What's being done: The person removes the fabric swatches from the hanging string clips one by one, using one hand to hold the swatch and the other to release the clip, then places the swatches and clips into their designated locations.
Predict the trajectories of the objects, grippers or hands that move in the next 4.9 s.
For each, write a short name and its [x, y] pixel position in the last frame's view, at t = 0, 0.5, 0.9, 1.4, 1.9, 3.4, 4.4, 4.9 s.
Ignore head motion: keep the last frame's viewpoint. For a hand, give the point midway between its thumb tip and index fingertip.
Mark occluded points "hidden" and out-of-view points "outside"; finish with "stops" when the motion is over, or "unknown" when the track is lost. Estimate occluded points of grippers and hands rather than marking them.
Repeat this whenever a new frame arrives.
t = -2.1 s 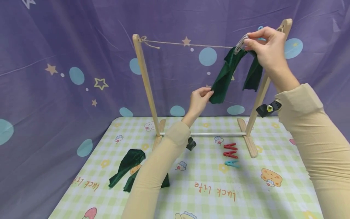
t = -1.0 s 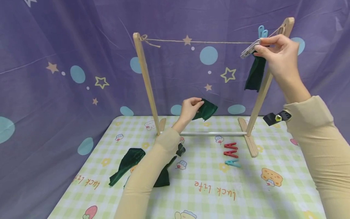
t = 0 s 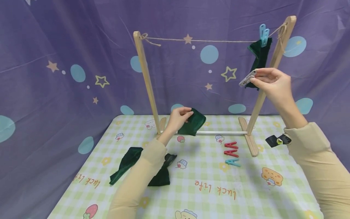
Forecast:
dark green fabric swatch: [194, 123] [192, 128] [191, 135] [189, 141] [190, 150] [182, 166] stops
gray clothespin: [247, 78] [241, 97] [237, 109] [236, 123] [235, 137] [232, 165] [234, 169] [236, 170]
left hand: [189, 111] [186, 119] [186, 126] [184, 135] [183, 144] [171, 171] [169, 176] [168, 176]
right hand: [248, 76] [241, 94] [238, 107] [236, 121] [236, 136] [235, 165] [236, 167] [237, 170]

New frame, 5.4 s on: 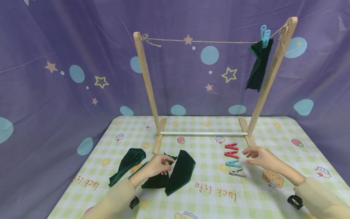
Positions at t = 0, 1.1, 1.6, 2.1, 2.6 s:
left hand: [170, 164] [200, 126] [216, 105] [231, 92] [238, 85]
right hand: [240, 157] [256, 101] [270, 62] [276, 38] [267, 32]

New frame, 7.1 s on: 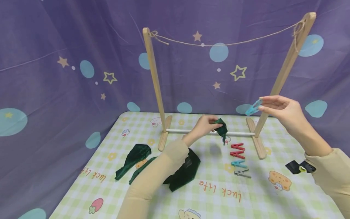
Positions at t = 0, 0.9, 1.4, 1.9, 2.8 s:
dark green fabric swatch: [221, 129] [212, 148] [210, 159] [204, 165] [206, 170]
light blue clothespin: [254, 108] [249, 149] [244, 164] [242, 177] [244, 183]
left hand: [218, 124] [210, 143] [204, 157] [197, 171] [194, 182]
right hand: [255, 103] [249, 145] [245, 160] [242, 172] [245, 182]

